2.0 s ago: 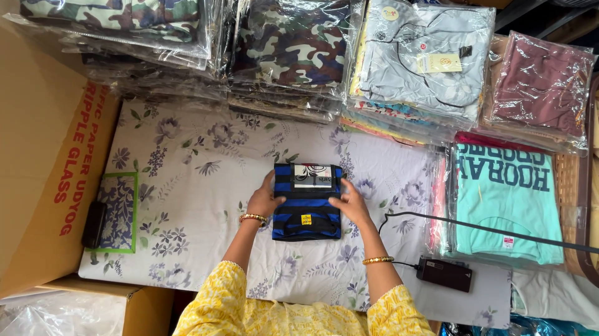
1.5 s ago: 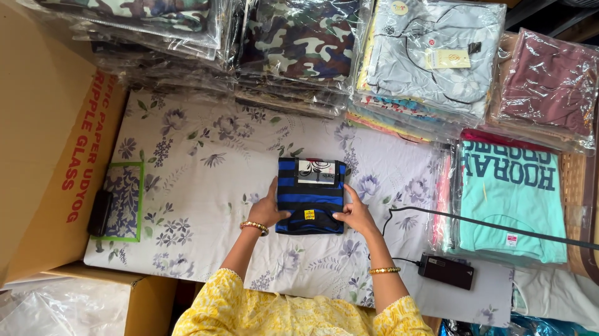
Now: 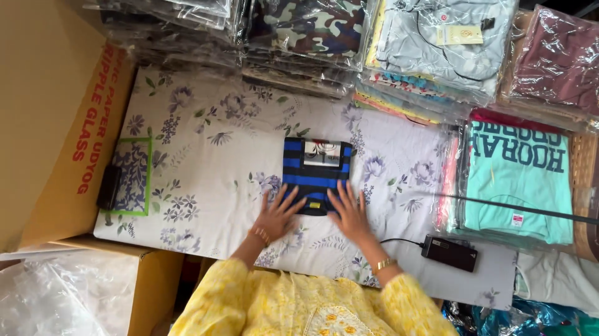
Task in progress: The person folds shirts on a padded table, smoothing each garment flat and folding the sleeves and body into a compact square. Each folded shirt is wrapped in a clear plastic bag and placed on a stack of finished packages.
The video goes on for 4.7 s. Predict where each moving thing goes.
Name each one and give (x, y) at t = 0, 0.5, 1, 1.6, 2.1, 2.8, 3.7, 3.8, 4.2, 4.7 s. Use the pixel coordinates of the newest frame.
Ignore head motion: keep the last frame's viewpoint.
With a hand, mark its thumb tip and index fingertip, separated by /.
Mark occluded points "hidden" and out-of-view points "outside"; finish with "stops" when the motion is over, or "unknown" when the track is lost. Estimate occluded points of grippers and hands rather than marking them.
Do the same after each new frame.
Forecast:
clear plastic bag: hidden hidden hidden hidden (109, 277) (214, 207) (260, 169) stops
left hand: (299, 221)/(304, 197) (297, 227)/(300, 203) (282, 221)/(274, 196) (128, 259)/(113, 256) (133, 262)/(111, 269) (252, 244)/(253, 220) (265, 235)/(260, 209) (262, 237)/(259, 209) (226, 233)/(232, 206) (305, 225)/(309, 208)
right hand: (326, 214)/(330, 187) (330, 223)/(336, 202) (328, 226)/(335, 203) (293, 229)/(295, 211) (269, 222)/(268, 206) (267, 213)/(259, 192) (333, 185)/(337, 182) (336, 187)/(346, 180) (329, 184)/(340, 179) (339, 198)/(343, 186)

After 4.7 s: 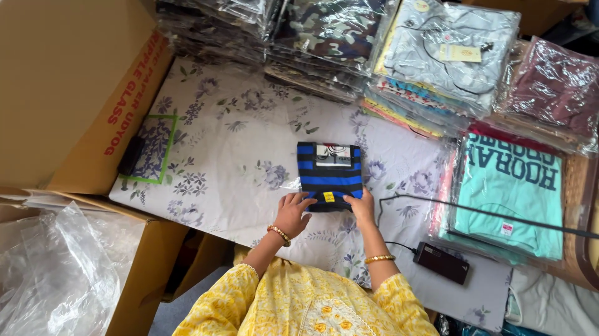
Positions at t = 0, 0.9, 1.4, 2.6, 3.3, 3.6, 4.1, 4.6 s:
blue and black striped shirt: (329, 175) (343, 192) (347, 187) (362, 194) (371, 188) (361, 185) (361, 185) (374, 192)
clear plastic bag: (267, 157) (267, 157) (267, 157) (267, 157) (278, 161) (277, 161) (276, 164) (282, 173)
left hand: (309, 217)/(315, 201) (324, 208)/(318, 200) (342, 210)/(336, 187) (289, 200)/(292, 180) (305, 183)/(303, 183) (302, 210)/(306, 183) (306, 191)/(316, 178) (304, 180)/(313, 168)
right hand: (344, 197)/(349, 187) (356, 204)/(358, 195) (342, 200)/(349, 191) (359, 206)/(366, 190) (366, 199)/(374, 184) (358, 197)/(367, 179) (357, 198)/(366, 181) (367, 205)/(378, 187)

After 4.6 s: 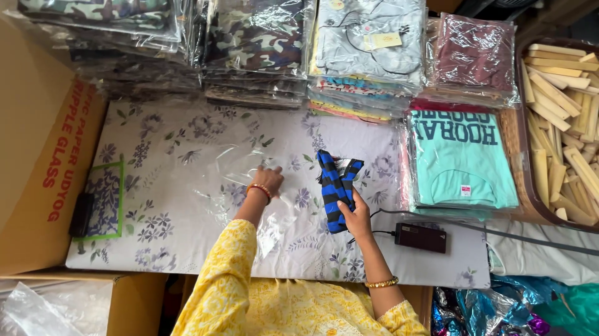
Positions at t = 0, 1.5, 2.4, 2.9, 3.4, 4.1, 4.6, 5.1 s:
blue and black striped shirt: (337, 189) (332, 191) (294, 191) (284, 213) (285, 198) (276, 184) (276, 174) (272, 168)
clear plastic bag: (251, 191) (247, 174) (243, 172) (251, 176) (259, 169) (275, 177) (276, 175) (270, 168)
left hand: (274, 192)/(281, 178) (281, 220)/(264, 207) (271, 207)/(275, 203) (275, 192)/(275, 190) (292, 207)/(299, 194) (293, 227)/(299, 218) (291, 242)/(293, 227) (281, 242)/(283, 228)
right hand: (338, 201)/(344, 182) (337, 202)/(343, 183) (309, 204)/(309, 186) (308, 224)/(293, 208) (301, 211)/(297, 203) (282, 217)/(277, 200) (275, 206)/(271, 182) (274, 199)/(270, 176)

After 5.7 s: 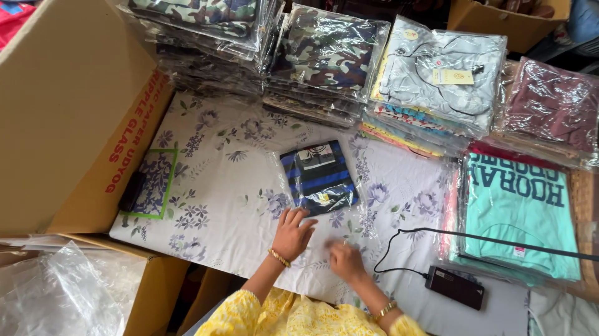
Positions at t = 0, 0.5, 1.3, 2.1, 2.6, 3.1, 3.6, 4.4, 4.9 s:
blue and black striped shirt: (318, 177) (318, 177) (318, 173) (313, 193) (322, 202) (488, 209) (524, 209) (525, 199) (525, 199)
clear plastic bag: (320, 182) (320, 182) (318, 175) (313, 193) (323, 203) (491, 211) (524, 210) (525, 200) (525, 200)
left hand: (313, 229)/(317, 220) (314, 220)/(314, 194) (281, 204)/(279, 204) (286, 224)/(274, 215) (295, 232)/(291, 214) (426, 226)/(434, 202) (467, 223)/(462, 181) (294, 211)/(293, 194) (67, 273)/(51, 269)
right hand: (333, 249)/(325, 240) (331, 205)/(336, 184) (365, 193)/(368, 186) (349, 209)/(357, 197) (356, 210)/(358, 207) (532, 246)/(558, 243) (496, 231)/(529, 228) (429, 202)/(453, 186) (310, 235)/(310, 207)

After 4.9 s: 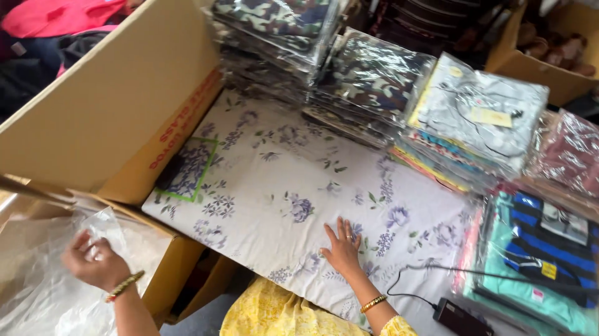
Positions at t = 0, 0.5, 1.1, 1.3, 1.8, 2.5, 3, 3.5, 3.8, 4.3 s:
black long-sleeved shirt: (82, 47) (82, 47) (95, 76) (100, 76) (143, 69) (339, 243) (309, 234) (343, 246) (351, 251) (347, 268)
left hand: (100, 243)/(89, 236) (35, 79)/(26, 51) (98, 87)/(97, 78) unknown
right hand: (322, 252)/(327, 225) (314, 251)/(327, 224) (305, 247)/(321, 222) (303, 248)/(319, 223) (321, 252)/(329, 233) (362, 253)/(364, 245) (348, 262)/(364, 238) (418, 258)/(428, 245) (383, 242)/(386, 225) (395, 274)/(394, 264)

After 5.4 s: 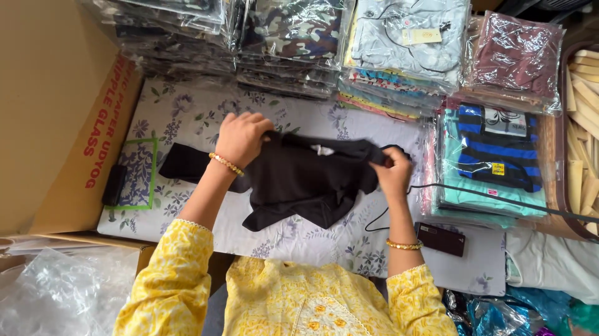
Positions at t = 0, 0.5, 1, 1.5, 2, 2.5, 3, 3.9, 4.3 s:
black long-sleeved shirt: (304, 179) (369, 130) (324, 134) (295, 151) (293, 153) (295, 146) (295, 154) (292, 157) (290, 160)
left hand: (269, 136)/(269, 129) (353, 62)/(348, 59) (263, 64)/(269, 57) (236, 187)/(245, 174) (238, 181)/(240, 175) (237, 174)/(234, 170) (230, 188)/(222, 180) (248, 195)/(249, 180) (266, 204)/(258, 179)
right hand: (368, 163)/(377, 156) (461, 145)/(488, 143) (277, 220)/(272, 204) (339, 187)/(336, 168) (349, 138)/(354, 130) (343, 191)/(341, 183) (348, 190)/(355, 177) (334, 179)/(339, 167) (300, 145)/(303, 136)

